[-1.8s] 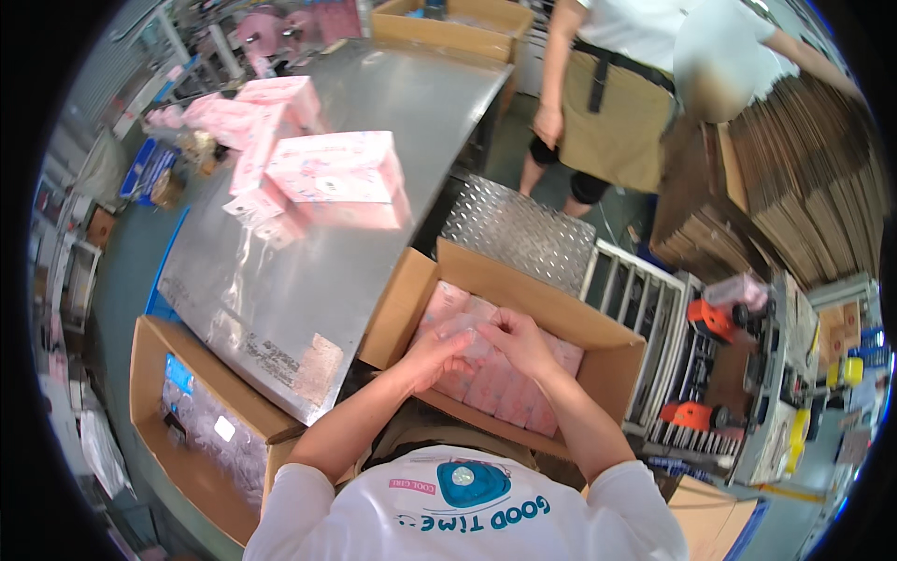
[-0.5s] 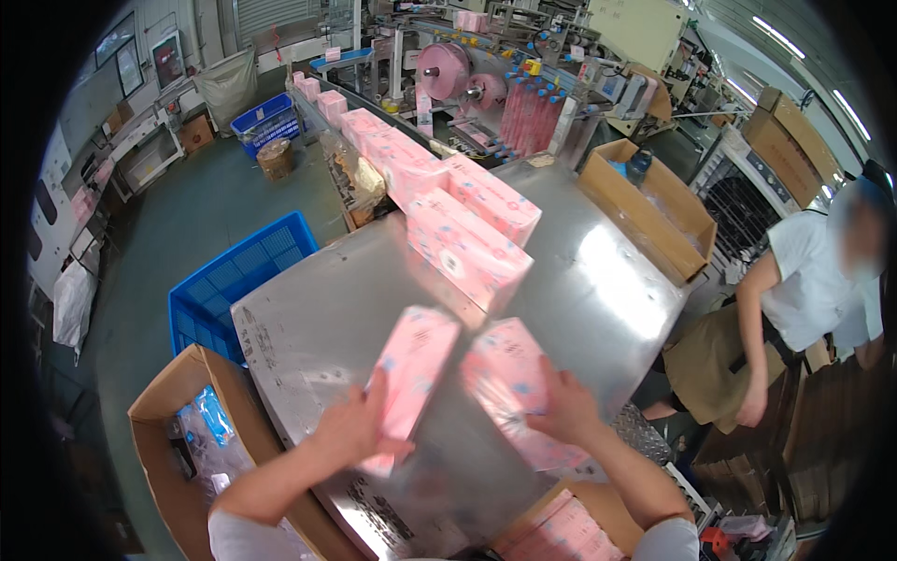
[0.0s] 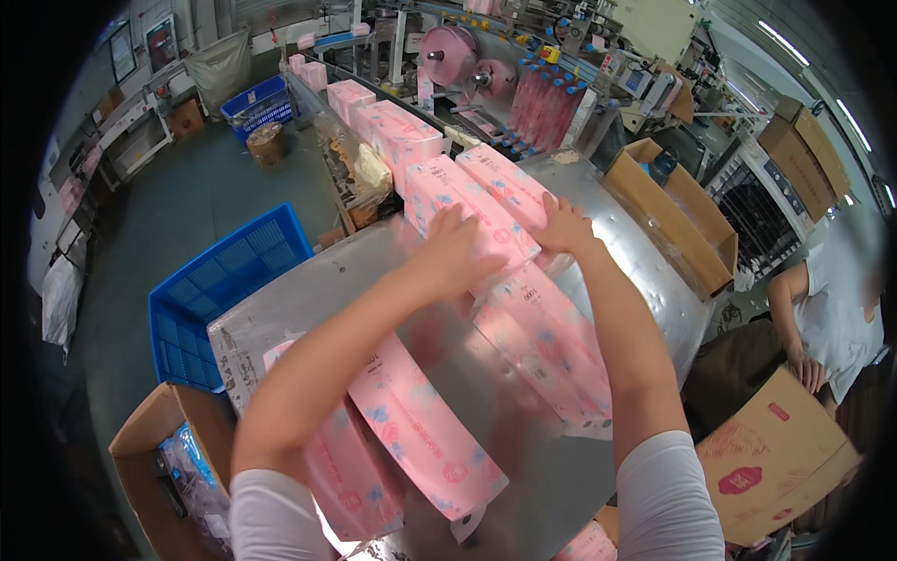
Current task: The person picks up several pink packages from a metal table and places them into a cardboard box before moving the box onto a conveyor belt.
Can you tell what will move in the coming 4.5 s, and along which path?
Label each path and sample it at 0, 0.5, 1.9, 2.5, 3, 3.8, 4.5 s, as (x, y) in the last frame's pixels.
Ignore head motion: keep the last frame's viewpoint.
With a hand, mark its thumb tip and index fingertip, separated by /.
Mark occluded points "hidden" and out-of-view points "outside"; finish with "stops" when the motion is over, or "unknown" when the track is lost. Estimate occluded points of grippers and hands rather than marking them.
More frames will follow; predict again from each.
brown cardboard box: (596, 540) (596, 540) (596, 540) (596, 540) (596, 540) outside outside
pink tissue package: (334, 456) (334, 456) (635, 557) outside outside hidden hidden
pink tissue package: (421, 428) (421, 428) outside outside outside outside hidden
pink tissue package: (469, 217) (443, 288) outside outside outside outside outside
pink tissue package: (547, 344) (547, 344) outside outside outside outside outside
pink tissue package: (507, 189) (579, 262) outside outside outside outside outside
left hand: (494, 267)/(469, 216) (481, 285)/(467, 281) outside/(571, 553) outside/(620, 553) outside/(592, 534) outside (616, 546)/(614, 523)
right hand: (531, 231)/(546, 190) (606, 315)/(614, 263) outside outside outside outside outside

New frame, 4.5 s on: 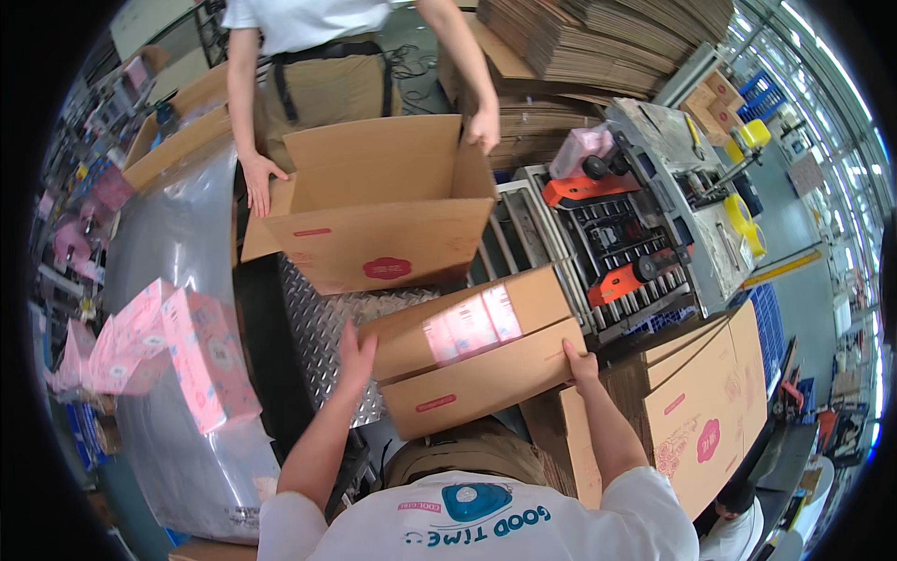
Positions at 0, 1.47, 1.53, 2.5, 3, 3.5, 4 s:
brown cardboard box: (474, 351) (609, 216) (609, 216) (609, 216) hidden hidden hidden
brown cardboard box: (704, 414) (704, 414) (704, 414) (704, 414) (779, 430) (788, 418) hidden
left hand: (374, 339)/(354, 327) (371, 500)/(369, 505) (366, 505)/(365, 511) (361, 444)/(362, 441) (360, 439)/(361, 433) (383, 405)/(383, 400) (420, 374)/(412, 340)
right hand: (559, 341)/(586, 346) (658, 355)/(673, 330) (661, 365)/(678, 343) (741, 491)/(745, 483) (732, 367)/(756, 342) (769, 371)/(772, 362) unknown

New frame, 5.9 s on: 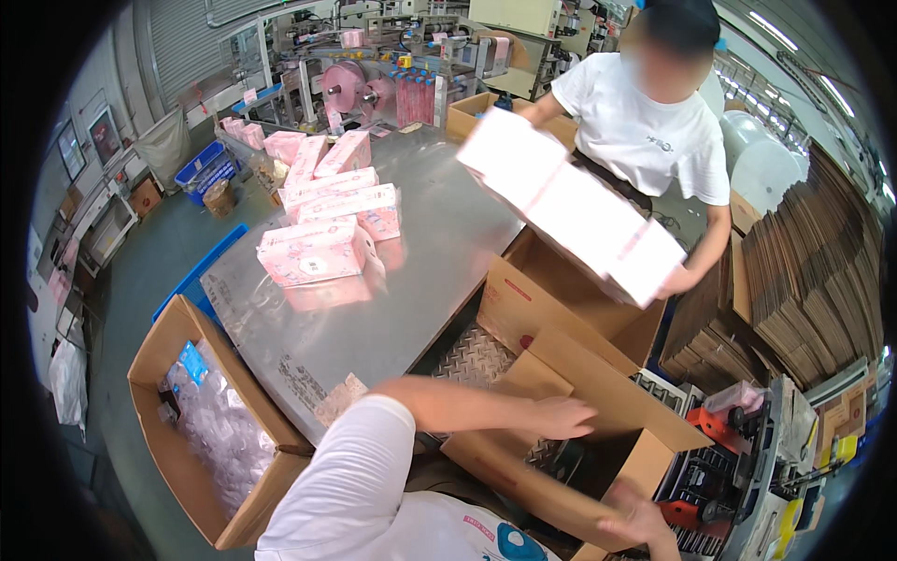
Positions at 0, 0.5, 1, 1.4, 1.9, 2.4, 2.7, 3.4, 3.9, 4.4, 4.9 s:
brown cardboard box: (575, 442) (543, 434) (596, 409) (558, 415) (563, 430) (518, 419) (537, 422) (550, 418) (504, 424) (488, 429) (503, 415)
clear plastic hooks with white backing: hidden hidden hidden hidden hidden (233, 391) (233, 391) (216, 374) (370, 349) (541, 413) (530, 434)
left hand: (582, 435)/(585, 415) (510, 418)/(524, 385) (488, 370)/(510, 385) (475, 403)/(471, 388) (448, 394)/(446, 409) (386, 428)/(389, 434) (237, 376)/(253, 375) (216, 379)/(223, 382) (355, 335)/(361, 344) (532, 402)/(535, 406) (514, 415)/(518, 423)
right hand: (596, 531)/(616, 496) (645, 486)/(629, 480) (702, 466)/(694, 457) (609, 460)/(635, 434) (666, 479)/(661, 471) (605, 454)/(604, 445) (616, 454)/(620, 454) (630, 451)/(630, 449) (606, 457)/(603, 454) (591, 460)/(589, 460) (550, 438)/(556, 428)

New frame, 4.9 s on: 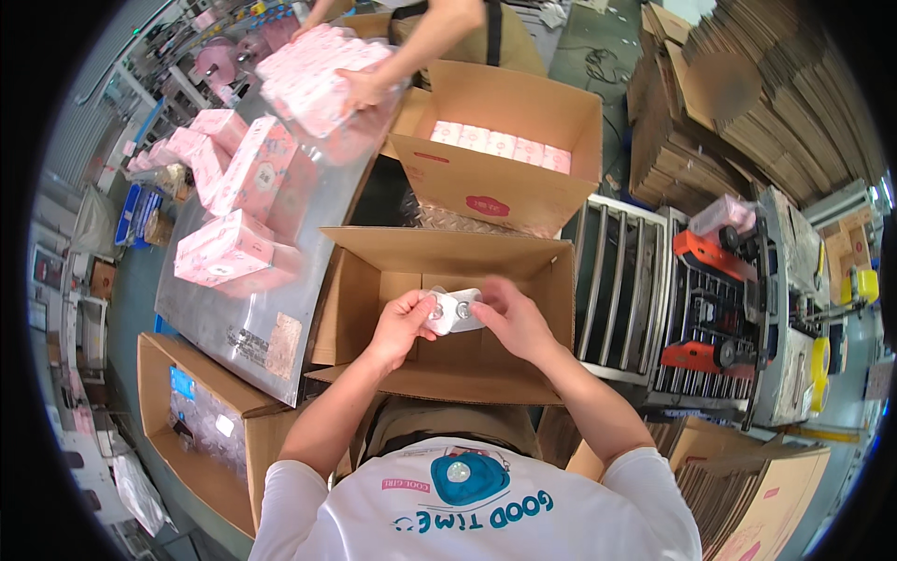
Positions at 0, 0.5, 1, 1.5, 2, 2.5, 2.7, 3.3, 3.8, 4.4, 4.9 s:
pink tissue package: (224, 248) (224, 248) (222, 259) (211, 320) (199, 301) (213, 312) (220, 313) (220, 233) (396, 289) (412, 325) hidden
pink tissue package: hidden (199, 261) (199, 261) (199, 261) (199, 261) (199, 261) (203, 265) (244, 201) (421, 283) (424, 317) hidden
pink tissue package: (255, 168) (255, 168) (236, 170) (193, 224) (193, 224) (193, 224) (198, 229) (265, 167) (445, 279) (445, 311) hidden
pink tissue package: hidden hidden (159, 163) (159, 163) (234, 194) (293, 200) (293, 203) (468, 147) (504, 315) (502, 336) hidden
pink tissue package: hidden hidden hidden (166, 156) (166, 156) (211, 157) (233, 164) (315, 75) (528, 302) (513, 316) hidden
pink tissue package: hidden hidden hidden hidden hidden hidden hidden hidden hidden (188, 153) (212, 151)
clear plastic hooks with white backing: (454, 311) (191, 437) hidden hidden hidden hidden hidden hidden hidden hidden hidden
left hand: (427, 296)/(438, 303) (189, 431)/(183, 430) (207, 247)/(192, 239) (218, 303)/(211, 282) (208, 275)/(191, 259) (195, 306)/(203, 309) (201, 305)/(220, 312) (213, 274)/(233, 254) (386, 326)/(392, 299) (431, 304)/(432, 286) (221, 136)/(215, 139)
right hand: (477, 310)/(483, 295) (510, 285)/(514, 281) (259, 187)/(270, 160) (236, 200)/(237, 176) (240, 187)/(239, 153) (246, 153)/(254, 128) (284, 162)/(305, 164) (526, 187)/(529, 168) (547, 353)/(570, 331) (487, 302)/(518, 282) (255, 157)/(257, 157)

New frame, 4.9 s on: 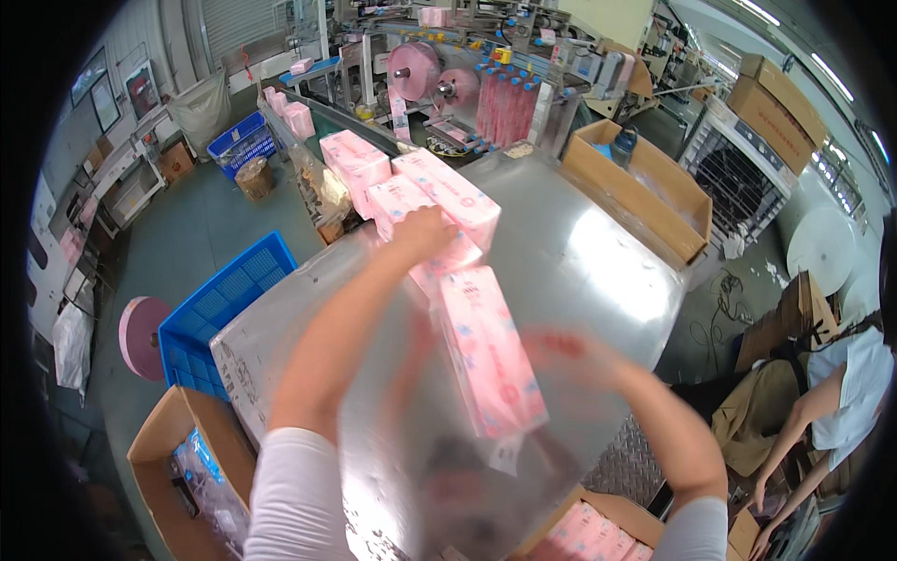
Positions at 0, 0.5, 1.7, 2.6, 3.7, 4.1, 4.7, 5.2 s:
brown cardboard box: (596, 530) (596, 530) (596, 530) (596, 530) (596, 530) (596, 530) outside outside
pink tissue package: (491, 351) (491, 351) (443, 386) (529, 393) outside outside outside hidden
pink tissue package: (421, 231) (417, 248) (321, 431) (352, 424) (613, 560) (565, 558) (598, 543) hidden
pink tissue package: (448, 196) (468, 203) (385, 414) (415, 415) outside outside outside hidden
pink tissue package: (355, 165) (355, 165) (253, 438) (291, 427) (598, 544) (544, 539) (580, 529) hidden
pink tissue package: hidden (308, 140) (308, 140) (472, 403) outside outside outside hidden
left hand: (457, 235)/(436, 220) (450, 251)/(442, 230) (320, 471)/(292, 440) (286, 411)/(306, 414) outside/(607, 537) (575, 532)/(596, 501) (539, 552)/(535, 526) outside/(607, 555)
right hand: (534, 364)/(523, 348) (482, 232)/(502, 187) (443, 408)/(444, 336) (529, 386)/(525, 394) outside (617, 558)/(645, 544) outside outside

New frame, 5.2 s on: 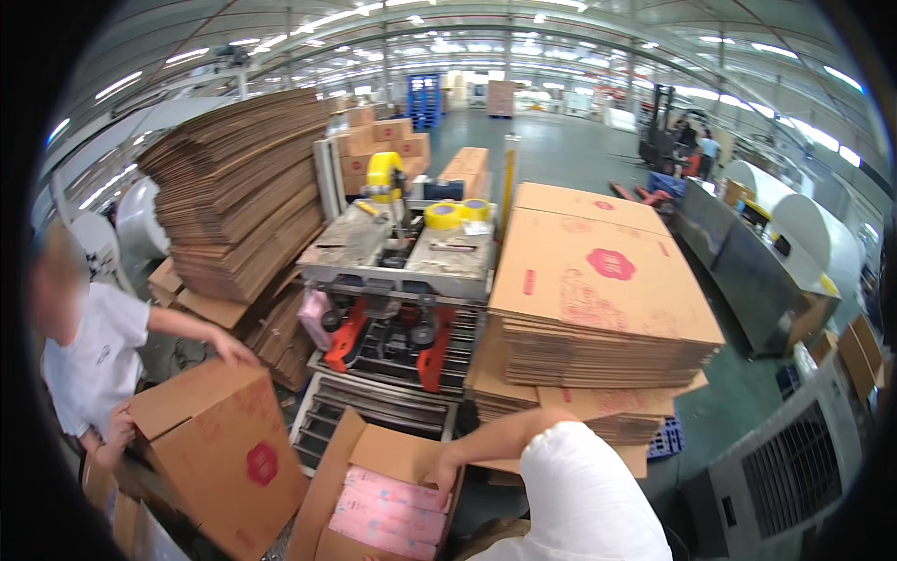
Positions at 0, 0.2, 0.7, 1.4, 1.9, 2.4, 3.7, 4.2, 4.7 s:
brown cardboard box: (378, 498) (374, 502) (386, 499) (326, 396) (339, 314) (365, 328) hidden hidden hidden
brown cardboard box: (603, 266) (603, 266) (603, 266) (603, 266) (603, 266) (603, 266) (329, 460) (338, 537) (380, 492)
left hand: outside/(364, 560) outside/(368, 559) (303, 543)/(298, 545) (335, 496)/(306, 509) (336, 423)/(309, 428) (349, 553)/(343, 556) outside outside outside
right hand: (440, 510)/(432, 495) (433, 513)/(413, 489) (414, 480)/(430, 435) (343, 427)/(335, 399) (358, 354)/(358, 332) (372, 349)/(362, 324) (371, 243)/(364, 257) (346, 450)/(360, 407) (424, 505)/(378, 489)

